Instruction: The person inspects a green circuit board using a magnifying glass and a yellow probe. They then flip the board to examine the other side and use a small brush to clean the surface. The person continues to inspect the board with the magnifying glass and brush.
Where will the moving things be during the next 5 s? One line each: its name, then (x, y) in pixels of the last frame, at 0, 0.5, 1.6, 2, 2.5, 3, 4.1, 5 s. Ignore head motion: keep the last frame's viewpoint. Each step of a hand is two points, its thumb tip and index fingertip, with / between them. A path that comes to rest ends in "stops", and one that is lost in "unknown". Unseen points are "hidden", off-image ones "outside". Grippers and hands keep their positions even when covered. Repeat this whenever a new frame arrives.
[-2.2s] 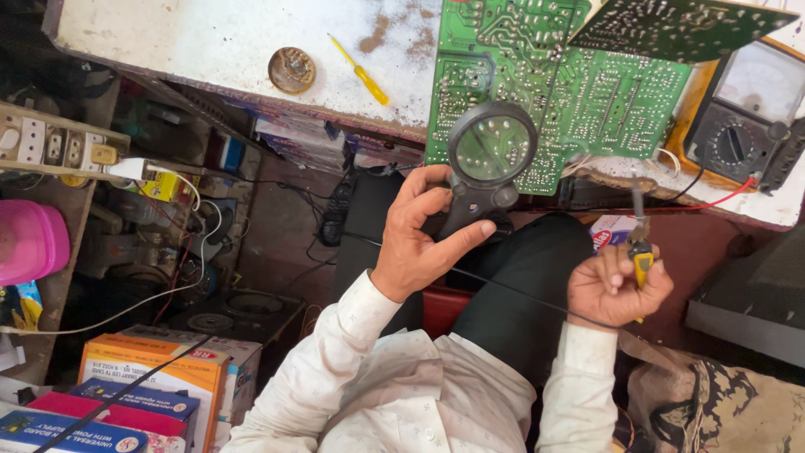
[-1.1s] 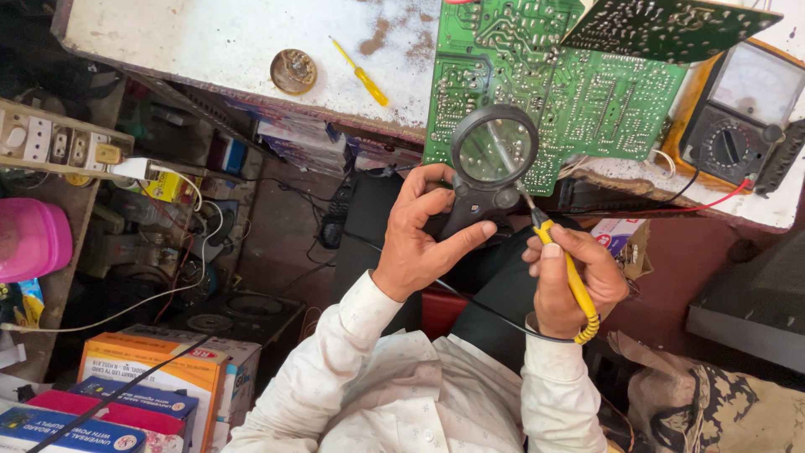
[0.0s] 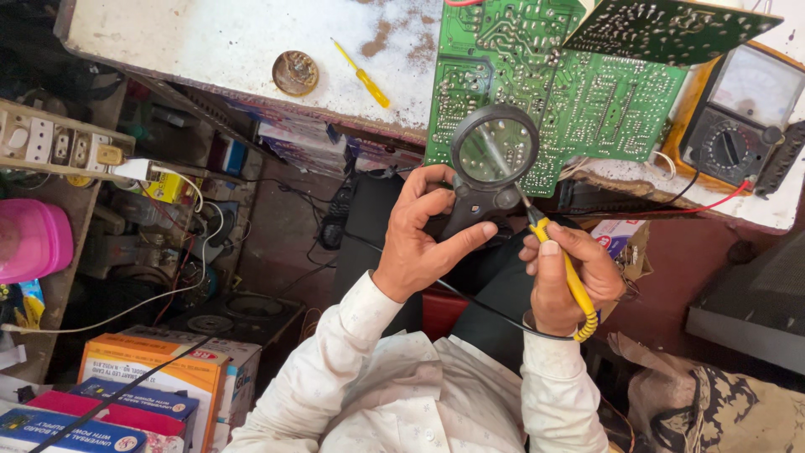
yellow soldering iron: (548, 239) (543, 239) (562, 244) (651, 264) (646, 271) (541, 245) (537, 235) (616, 254)
right hand: (551, 244)/(554, 230) (545, 241)/(550, 229) (574, 247)/(573, 236) (672, 288)/(667, 274) (663, 286)/(661, 268) (543, 251)/(550, 235) (539, 240)/(543, 223) (647, 264)/(632, 256)

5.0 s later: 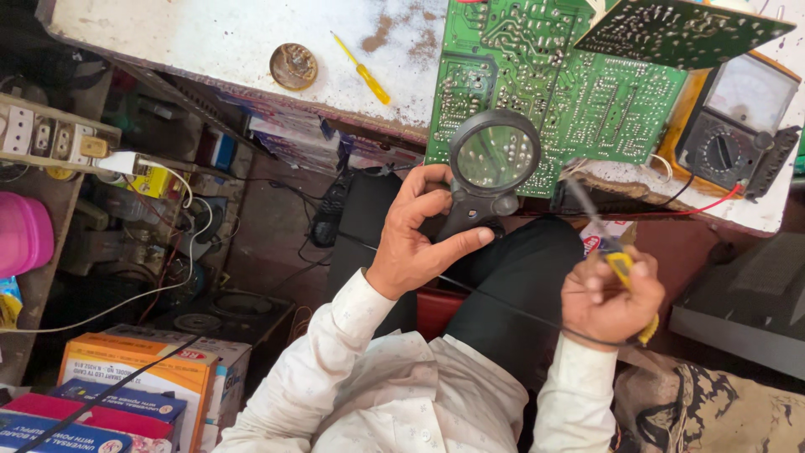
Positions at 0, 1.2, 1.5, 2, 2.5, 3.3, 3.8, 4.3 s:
yellow soldering iron: (615, 257) (545, 236) (546, 237) (544, 234) (548, 233) (627, 251) (610, 255) (549, 229)
left hand: (486, 239)/(465, 215) (487, 237)/(459, 217) (486, 237)/(463, 217) (486, 238)/(463, 216) (487, 238)/(462, 216) (496, 239)/(489, 206) (491, 236)/(479, 205) (481, 234)/(458, 214)
right hand: (646, 267)/(631, 259) (545, 240)/(551, 226) (546, 237)/(551, 225) (548, 237)/(553, 225) (553, 237)/(556, 225) (643, 269)/(641, 254) (652, 268)/(627, 249) (551, 234)/(552, 218)

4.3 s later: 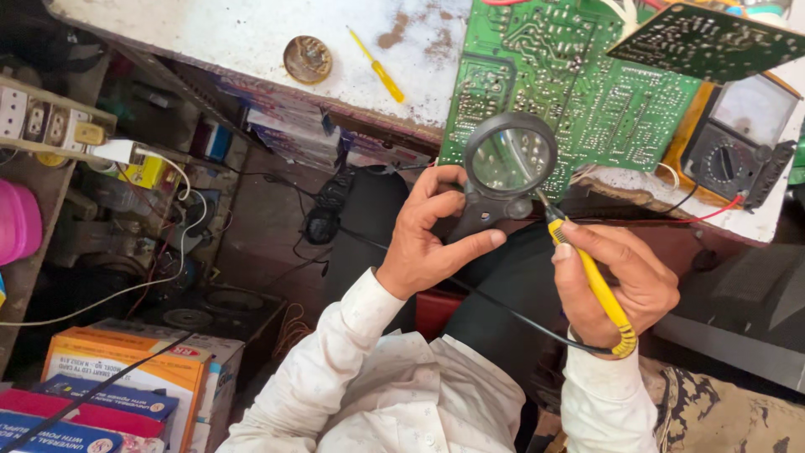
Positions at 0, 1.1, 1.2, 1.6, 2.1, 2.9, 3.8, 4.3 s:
yellow soldering iron: (566, 239) (567, 237) (568, 238) (662, 275) (618, 260) (566, 236) stops
right hand: (568, 243)/(571, 228) (573, 237)/(573, 229) (573, 242)/(573, 234) (680, 288)/(661, 285) (631, 270)/(638, 258) (570, 238)/(572, 225) stops

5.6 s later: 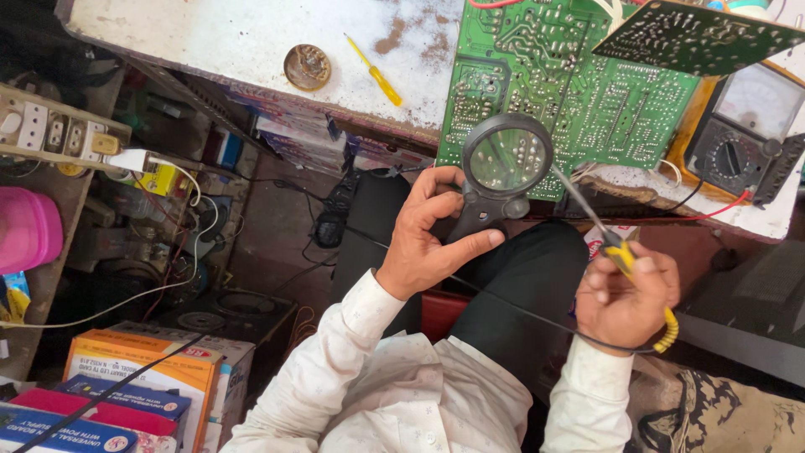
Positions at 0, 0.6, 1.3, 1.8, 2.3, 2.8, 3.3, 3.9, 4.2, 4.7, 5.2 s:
black magnifying glass: (496, 182) (498, 184) (503, 186) (504, 186) (504, 186) (503, 185) (505, 186) (504, 186) (501, 186) (498, 184) (241, 227)
yellow soldering iron: (616, 252) (635, 264) (587, 255) (573, 241) (575, 242) (578, 238) (584, 241) (577, 239) (577, 239) (581, 255) (301, 178)
left hand: (497, 241)/(472, 221) (499, 242)/(477, 220) (505, 246)/(476, 222) (505, 246)/(474, 224) (504, 245)/(477, 221) (504, 245)/(474, 221) (506, 245)/(474, 221) (503, 247)/(474, 223) (504, 246)/(472, 224) (501, 243)/(473, 221) (278, 259)/(265, 264)
right hand: (649, 258)/(638, 248) (651, 275)/(637, 267) (595, 259)/(597, 248) (578, 244)/(581, 232) (584, 247)/(585, 237) (589, 243)/(587, 231) (597, 243)/(595, 233) (590, 243)/(586, 233) (591, 241)/(586, 233) (599, 269)/(601, 255) (294, 210)/(288, 168)

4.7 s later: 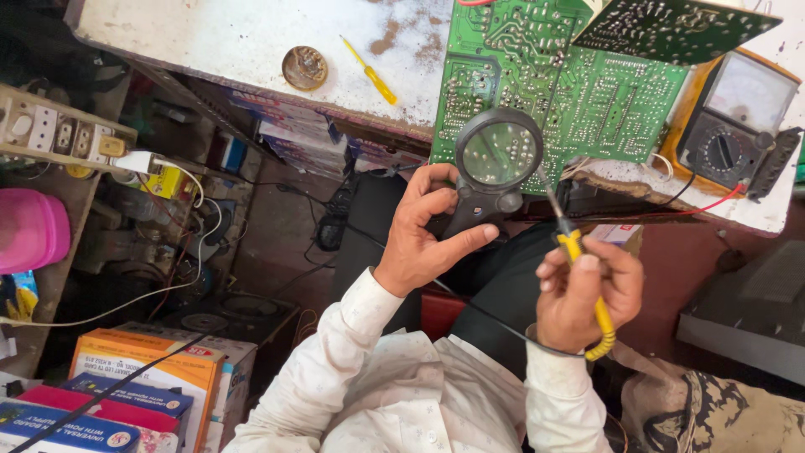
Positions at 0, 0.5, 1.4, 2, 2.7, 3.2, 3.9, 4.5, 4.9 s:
black magnifying glass: (489, 177) (235, 225) (254, 36) (269, 49) stops
yellow soldering iron: (572, 247) (297, 171) (195, 31) stops
large green and brown circuit board: (551, 91) (551, 91) (551, 91) (551, 91) (570, 133) (585, 190) (442, 161) (427, 163) (433, 170)
left hand: (493, 235)/(465, 214) (278, 254)/(265, 259) (286, 87)/(255, 74) (369, 115)/(360, 98) (431, 162)/(433, 139) (440, 188)/(482, 194) (390, 246)/(433, 242) (399, 238)/(430, 226) (413, 212)/(452, 207)
right hand: (590, 260)/(592, 247) (291, 203)/(284, 161) (417, 226)/(405, 216) (679, 182)/(705, 157) (658, 200)/(670, 191) (665, 311)/(691, 291) (350, 242)/(371, 212) (393, 311)/(405, 299) (510, 278)/(515, 254)

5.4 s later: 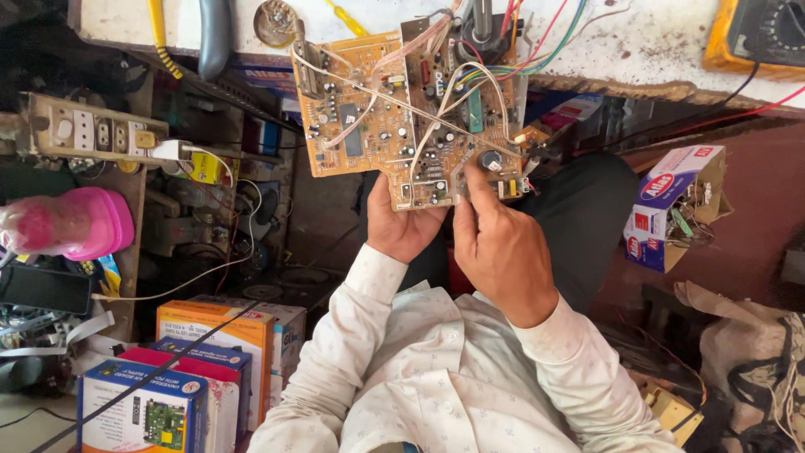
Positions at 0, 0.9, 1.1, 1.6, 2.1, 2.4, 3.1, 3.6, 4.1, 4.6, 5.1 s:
large green and brown circuit board: (411, 113) (413, 115) (412, 116) (408, 116) (412, 109) (410, 115) (403, 114) (513, 74) (525, 58) outside outside
left hand: (391, 157)/(428, 145) (395, 161)/(431, 149) (395, 162)/(425, 151) (390, 162)/(418, 148) (390, 173)/(410, 163) (382, 162)/(379, 153) (402, 180)/(411, 165) (417, 149)/(456, 140) (417, 156)/(381, 99) (452, 113)/(385, 27) (443, 111)/(376, 38)
right hand: (459, 200)/(468, 161) (450, 216)/(457, 199) (454, 229)/(461, 224) (538, 160)/(555, 130) (366, 223)/(367, 190) (293, 163)/(268, 105) (289, 171)/(286, 120) (604, 132)/(625, 103) (653, 114)/(658, 103) (658, 13)/(663, 1) (667, 75)/(674, 58)

